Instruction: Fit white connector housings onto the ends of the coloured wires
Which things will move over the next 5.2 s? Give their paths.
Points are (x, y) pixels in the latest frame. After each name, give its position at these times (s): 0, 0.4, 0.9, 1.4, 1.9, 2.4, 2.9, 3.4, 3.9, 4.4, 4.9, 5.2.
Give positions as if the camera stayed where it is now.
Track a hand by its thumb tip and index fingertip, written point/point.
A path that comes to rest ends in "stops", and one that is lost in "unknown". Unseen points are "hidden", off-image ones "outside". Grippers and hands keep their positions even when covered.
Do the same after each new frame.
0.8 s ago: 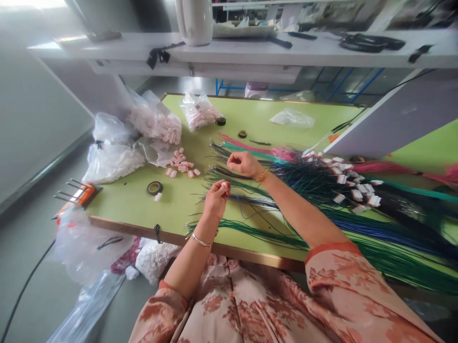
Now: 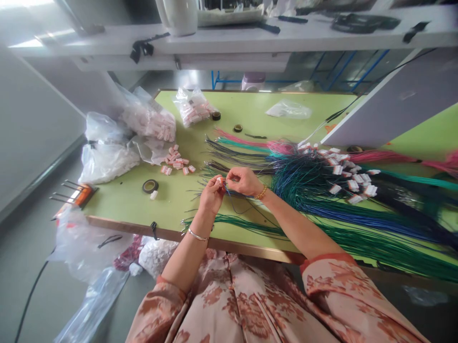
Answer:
thin dark wire: hidden hidden hidden hidden hidden (256, 152) (250, 153) (265, 178) (255, 202) (256, 206) (257, 206) hidden
right hand: (228, 182)/(229, 184) (228, 182)/(229, 184) (226, 183)/(227, 185) (228, 179)/(229, 182) (239, 155)/(237, 156) (231, 149)/(230, 151) (210, 148)/(210, 150) (225, 171)/(227, 173) (228, 173)/(230, 178) (228, 177)/(229, 181) (227, 179)/(228, 183) (237, 149)/(235, 151)

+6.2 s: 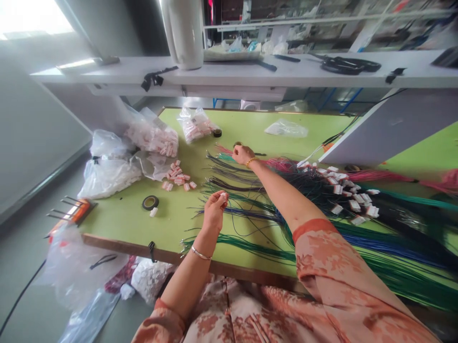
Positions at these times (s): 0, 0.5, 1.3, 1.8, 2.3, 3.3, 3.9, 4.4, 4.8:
white connector housing: (224, 195) (223, 195) (230, 186) (234, 187) (234, 185) (229, 186) stops
teal wire: (262, 165) (262, 168) (278, 188) (278, 195) (277, 197) hidden hidden hidden hidden
pink wire: hidden hidden hidden hidden hidden (270, 160) (260, 156) (266, 167) (274, 180)
left hand: (227, 194)/(224, 193) (226, 193)/(224, 192) (234, 184)/(229, 183) (239, 185)/(234, 184) (239, 185)/(234, 184) (233, 184)/(229, 183) stops
right hand: (235, 156)/(236, 156) (224, 160)/(225, 162) (240, 185)/(240, 188) (239, 187)/(240, 189) (238, 187)/(238, 190) (247, 156)/(245, 157) (224, 149)/(224, 150) (222, 165)/(223, 166) (237, 184)/(237, 185)

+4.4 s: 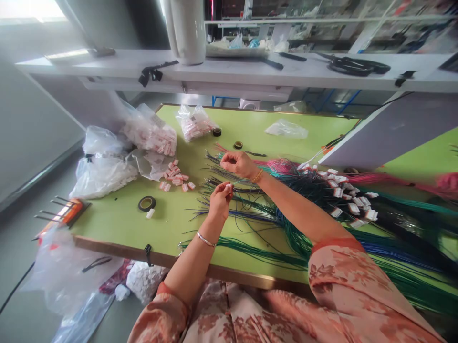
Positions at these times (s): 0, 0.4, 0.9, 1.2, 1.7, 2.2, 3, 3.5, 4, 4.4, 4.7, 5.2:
white connector housing: (229, 187) (230, 186) (231, 186) (231, 187) (232, 188) (235, 186) (333, 174) (324, 173) hidden hidden hidden hidden
white connector housing: hidden hidden hidden hidden hidden hidden hidden hidden hidden (172, 194) (175, 214) (191, 226)
pink wire: (268, 169) (275, 182) (261, 175) (260, 175) (259, 175) (262, 173) hidden hidden hidden hidden hidden hidden
green wire: hidden hidden hidden hidden hidden hidden hidden hidden hidden (230, 250) (242, 244) (252, 261)
left hand: (232, 185)/(228, 184) (233, 185)/(229, 183) (234, 185)/(230, 183) (236, 186)/(232, 184) (236, 187)/(231, 185) (238, 185)/(233, 183) (223, 182)/(228, 182) (199, 182)/(202, 179) (187, 190)/(187, 185) (178, 198)/(180, 190) (176, 214)/(176, 206) (191, 228)/(192, 220)
right hand: (222, 166)/(223, 167) (237, 186)/(237, 187) (238, 188)/(239, 190) (238, 189)/(240, 191) (237, 190)/(237, 192) (239, 190)/(239, 187) (327, 174)/(332, 169) (323, 178)/(330, 174) (224, 237)/(223, 238) (194, 231)/(195, 230) (192, 225)/(194, 226) (200, 236)/(203, 238)

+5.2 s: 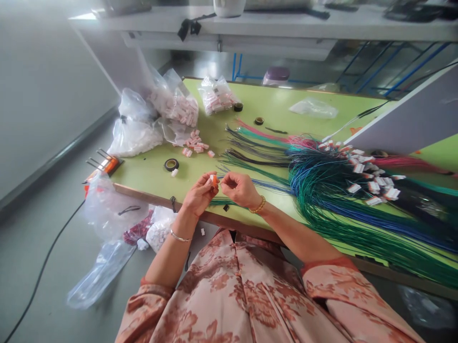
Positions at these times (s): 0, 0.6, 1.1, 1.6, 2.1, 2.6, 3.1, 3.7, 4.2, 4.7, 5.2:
white connector housing: (213, 178) (214, 183) (213, 185) (216, 187) (217, 186) (220, 184) stops
green wire: (266, 210) (268, 212) (240, 196) (242, 195) (241, 192) hidden hidden hidden hidden hidden hidden
blue wire: hidden hidden hidden (271, 184) (269, 183) (274, 195) (275, 196) (278, 197) (247, 191) (244, 190) (241, 188)
left hand: (214, 179)/(214, 174) (217, 182)/(215, 180) (216, 185)/(214, 182) (219, 187)/(217, 184) (220, 185)/(217, 181) (221, 186)/(218, 179) (225, 185)/(221, 180) (229, 183)/(225, 181) (229, 182)/(226, 180) stops
right hand: (221, 187)/(223, 189) (222, 190)/(222, 193) (232, 175)/(230, 178) (240, 171)/(239, 172) (222, 169)/(223, 171) (228, 190)/(230, 191) (229, 189)/(231, 191) (230, 189)/(233, 193) (231, 175)/(231, 178) (228, 162)/(227, 160) (220, 165)/(222, 167)

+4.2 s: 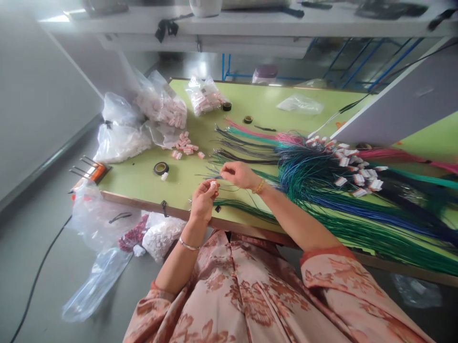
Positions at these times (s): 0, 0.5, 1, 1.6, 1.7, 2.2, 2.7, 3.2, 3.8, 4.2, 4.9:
white connector housing: (213, 185) (212, 188) (211, 186) (215, 181) (216, 181) (220, 182) (222, 180) (223, 181) (222, 181) (222, 180) (223, 171)
green wire: hidden (251, 172) (253, 175) (266, 187) (267, 187) (267, 191) (267, 190) (246, 191) (245, 189) (245, 190) hidden
dark brown wire: hidden hidden hidden hidden hidden hidden hidden hidden (264, 167) (262, 161) (274, 180)
left hand: (217, 184)/(215, 182) (215, 187)/(213, 184) (214, 184)/(212, 181) (217, 182)/(214, 177) (218, 182)/(215, 177) (224, 181)/(220, 179) (226, 178)/(221, 176) (226, 178)/(223, 177) (225, 178)/(223, 177) (225, 177)/(223, 176) (226, 172)/(223, 168)
right hand: (220, 176)/(221, 179) (218, 163)/(217, 161) (209, 167)/(211, 169) (226, 186)/(226, 186) (227, 186)/(227, 186) (225, 187)/(228, 189) (226, 185)/(229, 188) (241, 158)/(241, 158) (242, 153)/(241, 152) (223, 148)/(223, 150) (233, 175)/(234, 176)

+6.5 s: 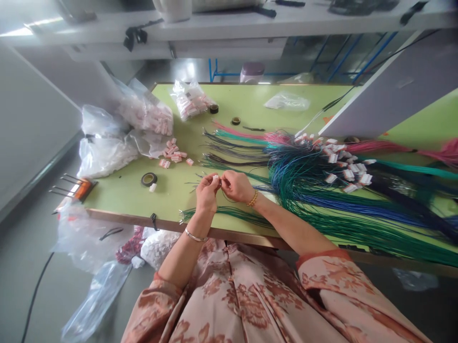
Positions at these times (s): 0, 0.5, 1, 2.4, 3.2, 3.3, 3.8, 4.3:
dark brown wire: (262, 191) (242, 189) (238, 187) hidden hidden hidden hidden hidden
thin grey wire: hidden hidden (247, 154) (257, 157) (251, 196) (251, 196) (251, 198) (246, 189)
right hand: (221, 181)/(223, 185) (222, 153)/(220, 154) (218, 150)/(218, 149) (219, 153)/(220, 155) (225, 174)/(225, 174) (224, 174)/(226, 174) (223, 174)/(224, 176) (233, 153)/(233, 157)

